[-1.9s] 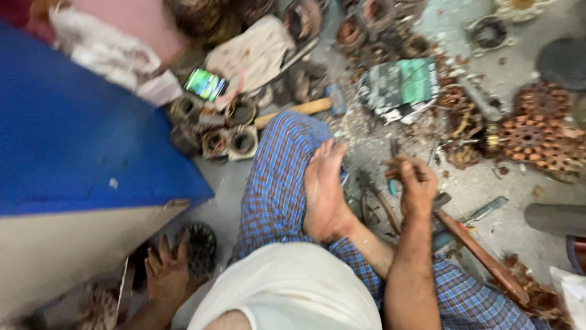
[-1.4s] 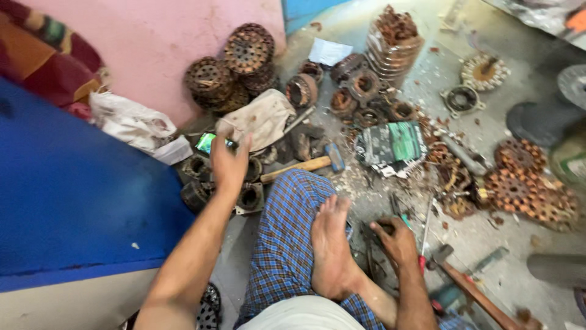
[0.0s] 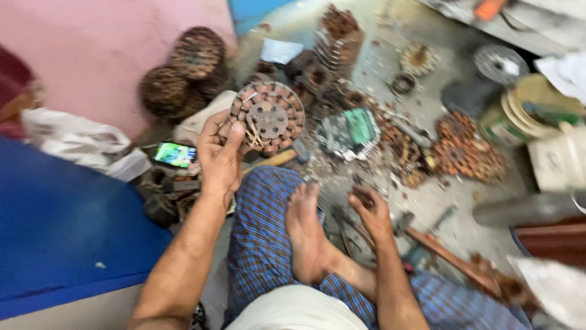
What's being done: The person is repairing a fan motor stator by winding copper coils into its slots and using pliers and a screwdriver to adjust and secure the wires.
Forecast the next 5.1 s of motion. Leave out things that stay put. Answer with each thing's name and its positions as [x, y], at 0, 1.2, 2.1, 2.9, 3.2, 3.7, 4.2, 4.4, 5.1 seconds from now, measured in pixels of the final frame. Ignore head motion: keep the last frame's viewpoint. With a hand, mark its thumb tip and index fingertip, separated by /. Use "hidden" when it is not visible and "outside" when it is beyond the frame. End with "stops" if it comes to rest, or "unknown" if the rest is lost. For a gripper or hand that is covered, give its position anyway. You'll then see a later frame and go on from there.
round stator with dull brown windings: [267, 116] [370, 189] [377, 189] [388, 189] [390, 192] [387, 196] [371, 193] [373, 192] [356, 211]
left hand: [239, 126]/[235, 113] [368, 200]/[367, 168] [369, 204]/[366, 166] [367, 217]/[381, 180] [383, 224]/[391, 186] [380, 225]/[387, 191] [365, 213]/[365, 180] [361, 218]/[363, 178] [356, 194]/[361, 200]
right hand: [351, 199]/[355, 187] [403, 202]/[392, 186] [410, 206]/[402, 188] [419, 204]/[408, 188] [416, 204]/[405, 183] [410, 206]/[401, 185] [403, 206]/[395, 184] [407, 206]/[397, 186] [391, 205]/[380, 187]

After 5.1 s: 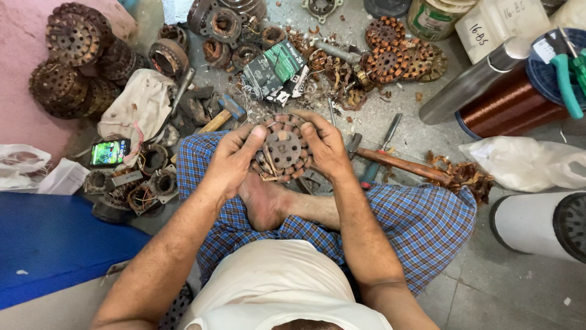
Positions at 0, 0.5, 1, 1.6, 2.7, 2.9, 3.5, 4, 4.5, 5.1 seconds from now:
round stator with dull brown windings: [281, 148] [267, 128] [269, 136] [269, 140] [279, 145] [284, 141] [290, 145] [311, 127] [330, 130] [320, 132]
left hand: [260, 129]/[275, 133] [241, 121]/[255, 117] [249, 128]/[258, 124] [255, 143]/[255, 134] [267, 147]/[263, 129] [272, 149]/[269, 132] [282, 155]/[275, 137] [291, 138]/[288, 121] [298, 132]/[298, 122] [293, 127]/[298, 126]
right hand: [305, 128]/[296, 114] [269, 186]/[262, 133] [274, 154]/[272, 149] [346, 111]/[385, 96] [297, 148]/[295, 138] [304, 146]/[305, 133] [309, 147]/[308, 131] [333, 130]/[331, 128] [340, 133]/[348, 133] [328, 142]/[328, 134]

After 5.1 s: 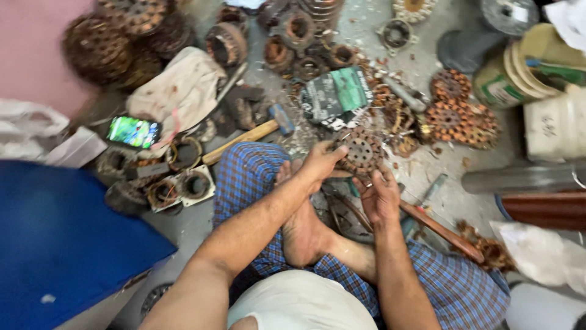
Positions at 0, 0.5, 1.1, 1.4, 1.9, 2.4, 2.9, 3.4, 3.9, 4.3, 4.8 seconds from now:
round stator with dull brown windings: [359, 151] [261, 98] [251, 97] stops
round stator with copper coils and shaft: [134, 12] [134, 12] [134, 12] outside [174, 9] [351, 128] [368, 153] [368, 157] [358, 155] [358, 166] [345, 143]
left hand: [347, 147]/[348, 144] [244, 106]/[248, 104] [162, 52]/[163, 53] [142, 3]/[158, 16] [185, 34]/[182, 29] [330, 138]/[329, 121] [353, 147]/[350, 135] [352, 153]/[350, 136] [350, 151]/[349, 136] [353, 161]/[350, 146] [343, 139]/[338, 126]
right hand: [378, 173]/[377, 163] [363, 169]/[356, 159] [362, 169]/[353, 158] [359, 167]/[350, 157] [361, 168]/[352, 157] [379, 174]/[382, 145] [386, 165]/[378, 156] [354, 173]/[366, 159] [366, 167]/[375, 162] [360, 175]/[370, 180] [387, 195]/[383, 196]

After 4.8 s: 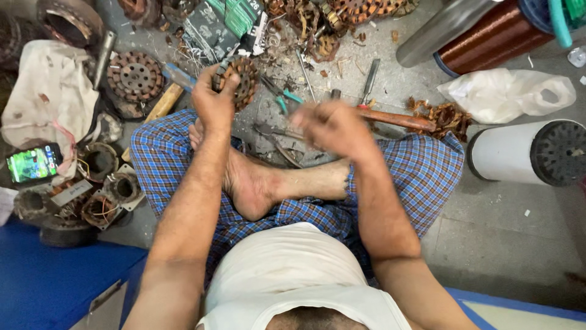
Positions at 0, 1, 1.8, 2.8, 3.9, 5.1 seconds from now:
round stator with copper coils and shaft: [236, 83] [240, 76] [254, 84] [251, 86] [232, 76] [236, 79]
dark metal pliers: [278, 140] [288, 119] [281, 112] [273, 115] [272, 102] [273, 105]
left hand: [238, 77]/[225, 65] [247, 81]/[237, 67] [254, 95]/[253, 71] [247, 106]/[250, 72] [235, 92]/[240, 51] [243, 98]/[247, 58]
right hand: [299, 120]/[300, 122] [293, 138]/[300, 120] [285, 124]/[301, 121] [268, 140]/[280, 115] [262, 115]/[281, 108] [268, 116]/[280, 105]

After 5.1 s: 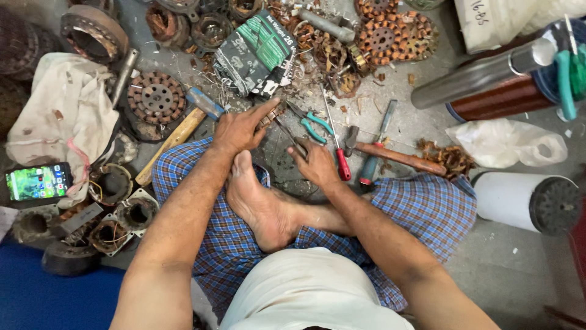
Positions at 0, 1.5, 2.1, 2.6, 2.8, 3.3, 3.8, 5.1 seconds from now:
dark metal pliers: [293, 139] [292, 138] [294, 139] [299, 129] [295, 137] stops
right hand: [290, 151]/[299, 140] [295, 154]/[303, 153] [286, 152]/[302, 149] [297, 143]/[307, 155] [295, 151]/[304, 162] [291, 145]/[299, 142] [281, 145]/[298, 141] [282, 149]/[299, 146]

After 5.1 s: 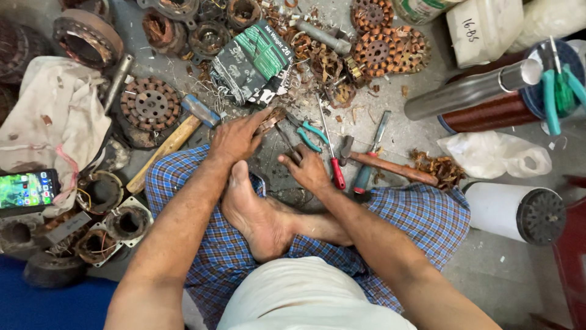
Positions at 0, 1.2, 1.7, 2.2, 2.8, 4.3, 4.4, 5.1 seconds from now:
right hand: [278, 158]/[294, 155] [285, 157]/[291, 154] [277, 159]/[291, 153] [287, 159]/[297, 169] [281, 161]/[293, 148] [282, 161]/[290, 161] [282, 159]/[291, 157] [282, 153]/[298, 148]

